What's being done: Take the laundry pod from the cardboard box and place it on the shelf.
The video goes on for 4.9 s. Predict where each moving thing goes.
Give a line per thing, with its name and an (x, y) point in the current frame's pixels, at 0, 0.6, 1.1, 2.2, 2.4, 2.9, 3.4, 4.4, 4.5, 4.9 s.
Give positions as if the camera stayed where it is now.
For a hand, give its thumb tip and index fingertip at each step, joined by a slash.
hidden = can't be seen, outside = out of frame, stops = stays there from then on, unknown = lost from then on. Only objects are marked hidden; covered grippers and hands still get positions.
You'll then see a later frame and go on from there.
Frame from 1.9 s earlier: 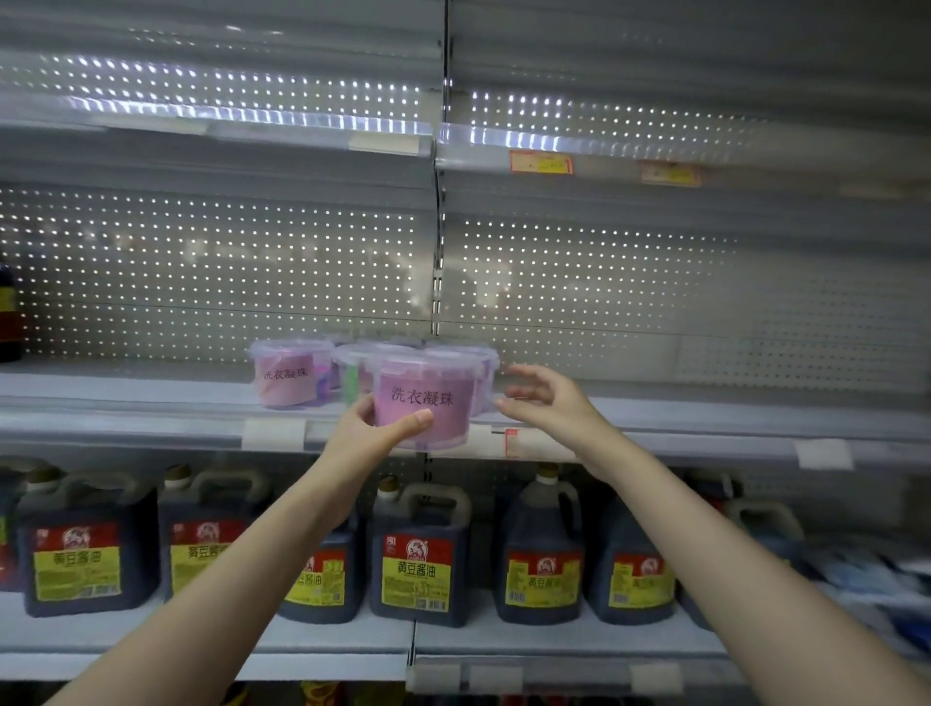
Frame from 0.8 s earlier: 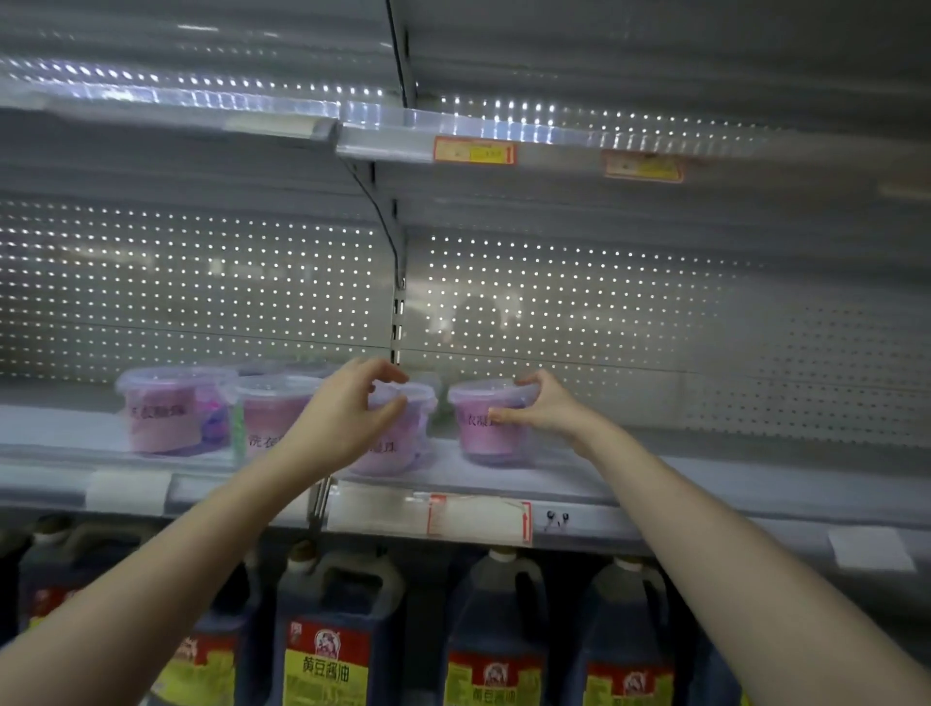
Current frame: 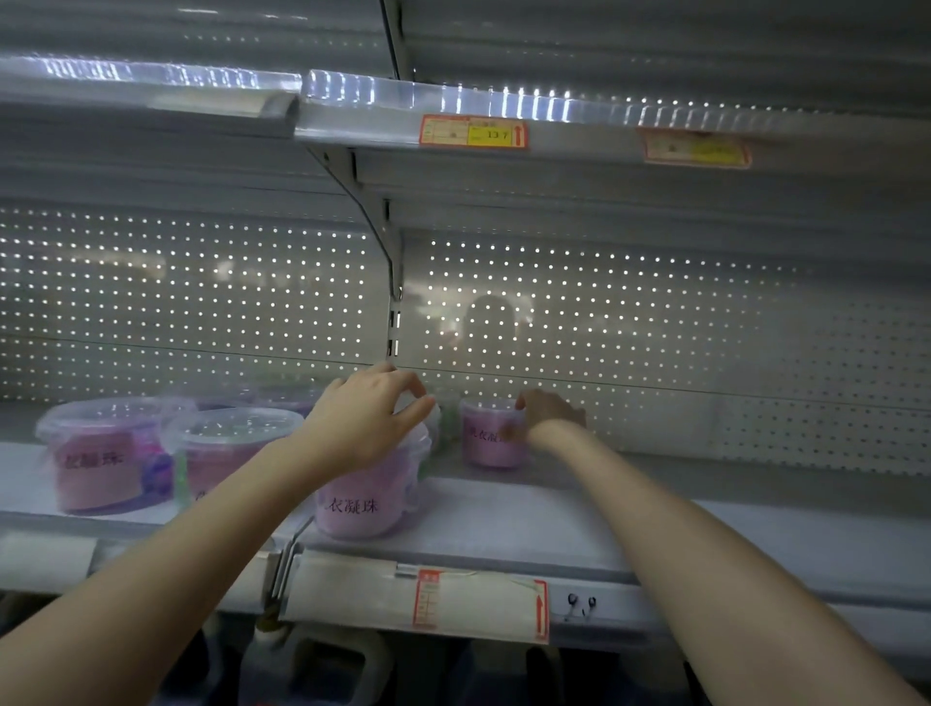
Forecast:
left hand: (432, 393)/(424, 392) (418, 394)/(409, 397) (400, 452)/(403, 433) unknown
right hand: (500, 433)/(521, 408) (505, 425)/(516, 416) (519, 447)/(524, 412) unknown

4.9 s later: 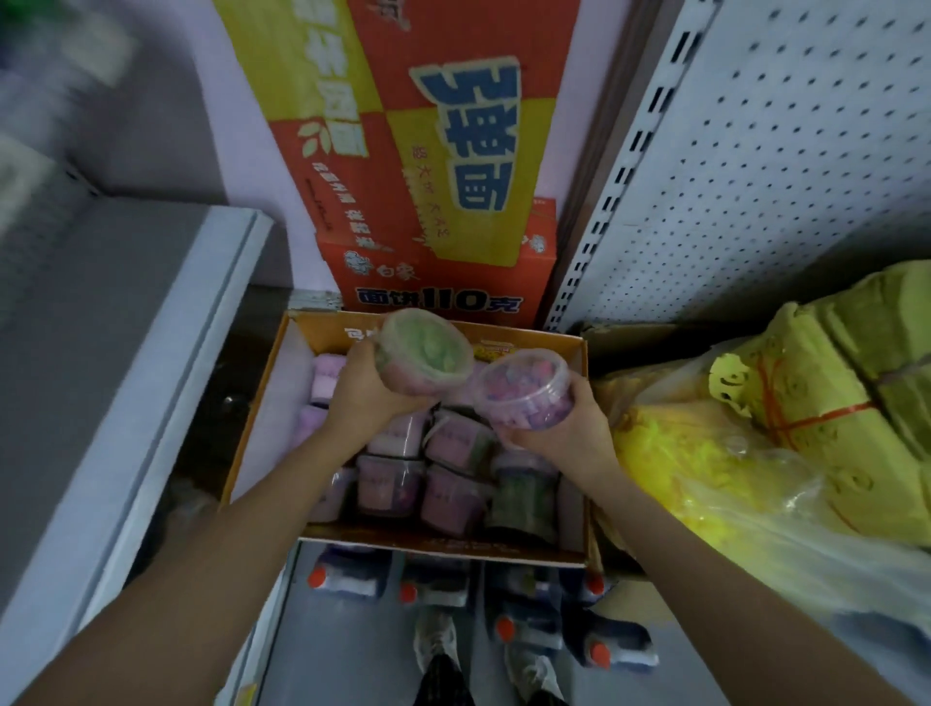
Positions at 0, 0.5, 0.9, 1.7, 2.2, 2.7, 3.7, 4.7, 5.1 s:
tub of purple and blue laundry pods: (524, 392) (476, 312) hidden hidden hidden hidden hidden hidden hidden
tub of green laundry pods: (422, 354) (224, 366) hidden hidden hidden hidden hidden hidden hidden
left hand: (442, 395)/(404, 345) (297, 430)/(171, 354) unknown
right hand: (503, 432)/(550, 372) (452, 395)/(517, 249) unknown

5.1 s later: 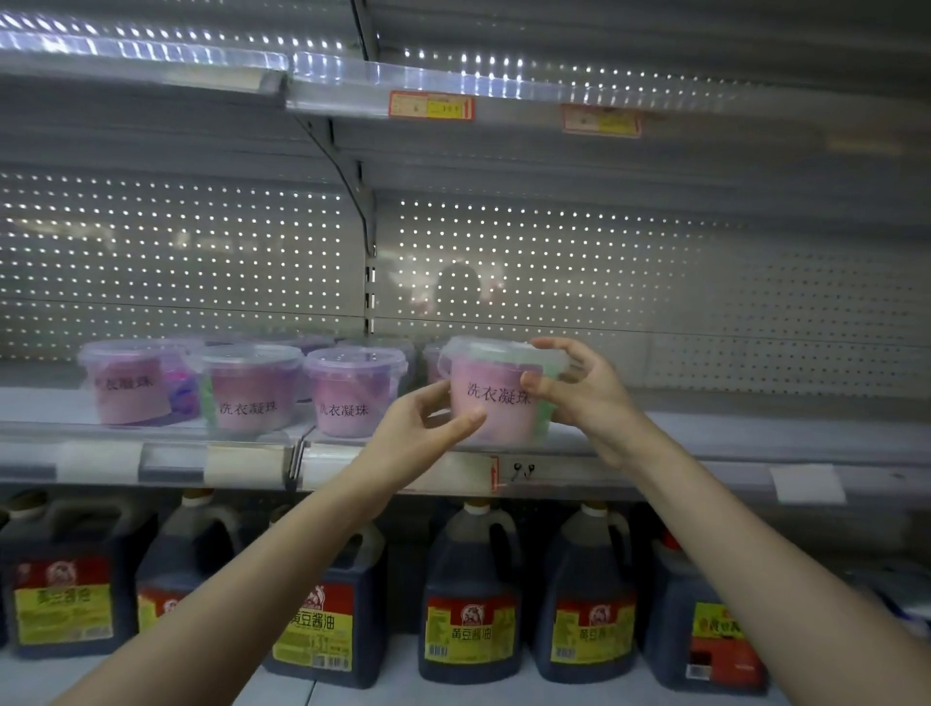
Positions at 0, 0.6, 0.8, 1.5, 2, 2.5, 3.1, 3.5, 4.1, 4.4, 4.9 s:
tub of green laundry pods: (502, 390) (455, 394) (455, 395) (472, 387) stops
left hand: (484, 412)/(480, 382) (348, 451)/(352, 425) (330, 462)/(337, 433) (621, 653)/(625, 617) outside outside outside outside outside outside outside
right hand: (520, 382)/(528, 346) (458, 393)/(480, 353) (457, 394)/(492, 348) outside/(853, 633) outside unknown

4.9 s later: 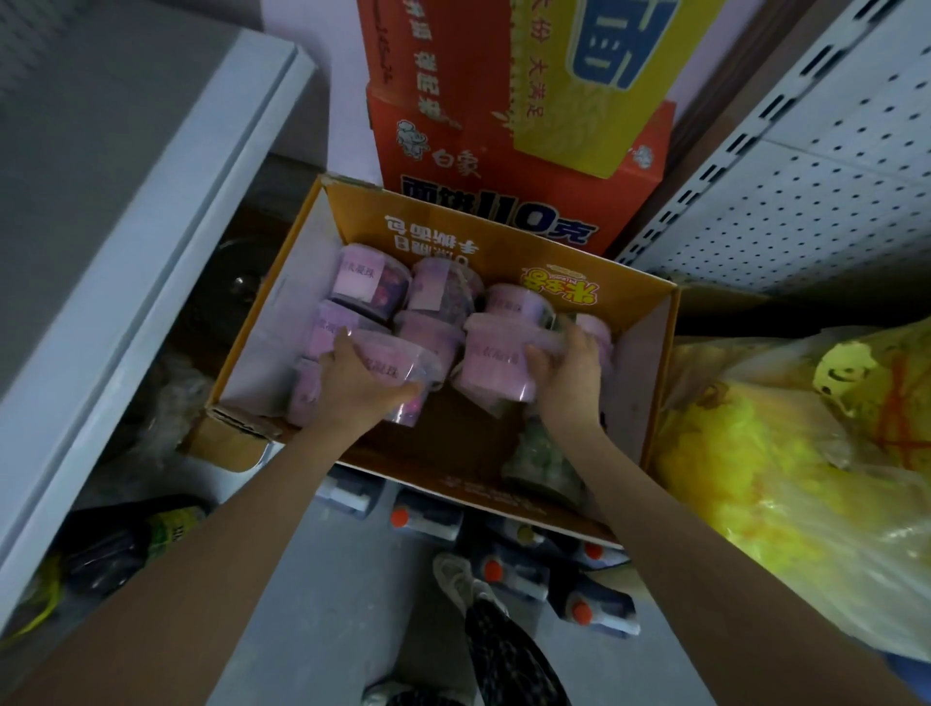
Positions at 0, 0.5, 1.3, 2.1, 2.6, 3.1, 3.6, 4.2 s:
tub of pink and blue laundry pods: (390, 374) (356, 370) outside hidden hidden hidden hidden hidden
pink laundry pod tub: (508, 358) (468, 357) (258, 224) hidden hidden hidden hidden hidden
left hand: (427, 381)/(355, 326) (390, 371)/(317, 337) outside unknown
right hand: (527, 347)/(553, 321) (469, 345)/(503, 342) (277, 172)/(301, 214) unknown

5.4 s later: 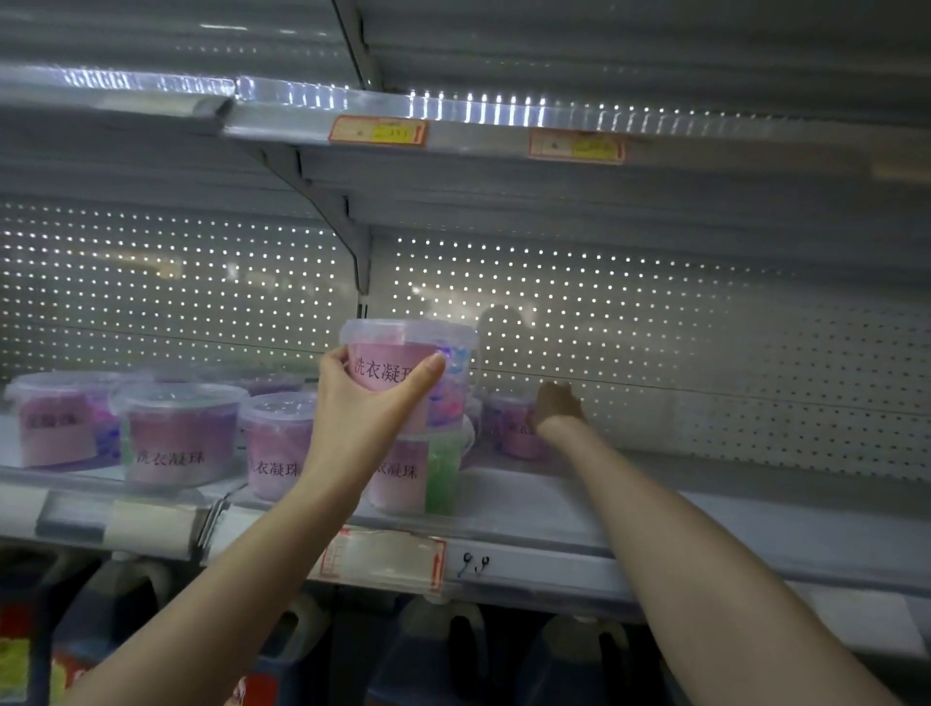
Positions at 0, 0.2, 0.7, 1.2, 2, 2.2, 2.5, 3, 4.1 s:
tub of pink and blue laundry pods: (409, 373) (415, 368) (481, 398) (542, 462) (549, 473) (537, 461) (527, 443) (515, 452) hidden
pink laundry pod tub: (519, 426) (521, 423) (535, 432) (537, 426) (543, 413) hidden hidden hidden hidden
left hand: (440, 367)/(373, 344) (443, 365)/(379, 340) (521, 395)/(427, 349) (592, 460)/(482, 420) (473, 499)/(473, 468) (459, 511)/(454, 484) (430, 514)/(425, 492) (480, 545)/(486, 512) unknown
right hand: (535, 415)/(546, 396) (534, 412)/(541, 402) (529, 415)/(528, 403) (613, 474)/(598, 416) (548, 476)/(571, 431) (541, 460)/(561, 423) (539, 447)/(559, 417) (603, 475)/(617, 431) unknown

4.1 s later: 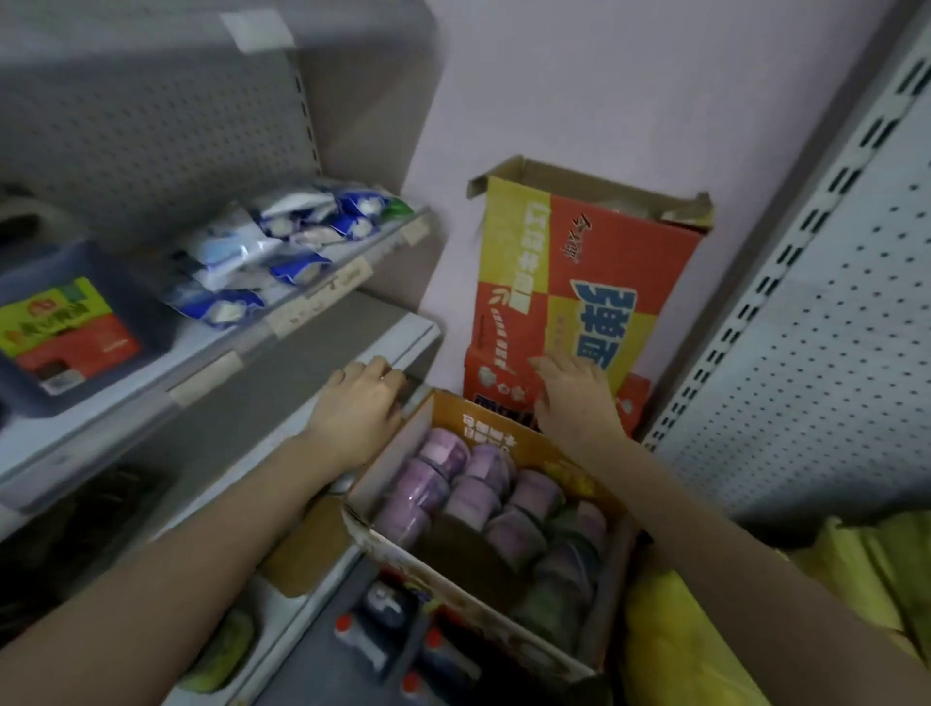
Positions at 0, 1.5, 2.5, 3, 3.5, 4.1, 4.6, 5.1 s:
pale pink laundry pod tub: (471, 505) (483, 482) (471, 490) (454, 435) (314, 308) hidden hidden hidden
tub of green laundry pods: (515, 537) (522, 521) (517, 531) (524, 471) (467, 308) outside hidden hidden
left hand: (402, 395)/(403, 375) (487, 496)/(464, 475) (479, 516)/(451, 479) (463, 458)/(428, 419) (349, 336)/(271, 308) outside unknown
right hand: (543, 390)/(531, 355) (507, 518)/(543, 534) (499, 530)/(542, 541) (509, 478)/(555, 476) (443, 337)/(498, 303) outside unknown

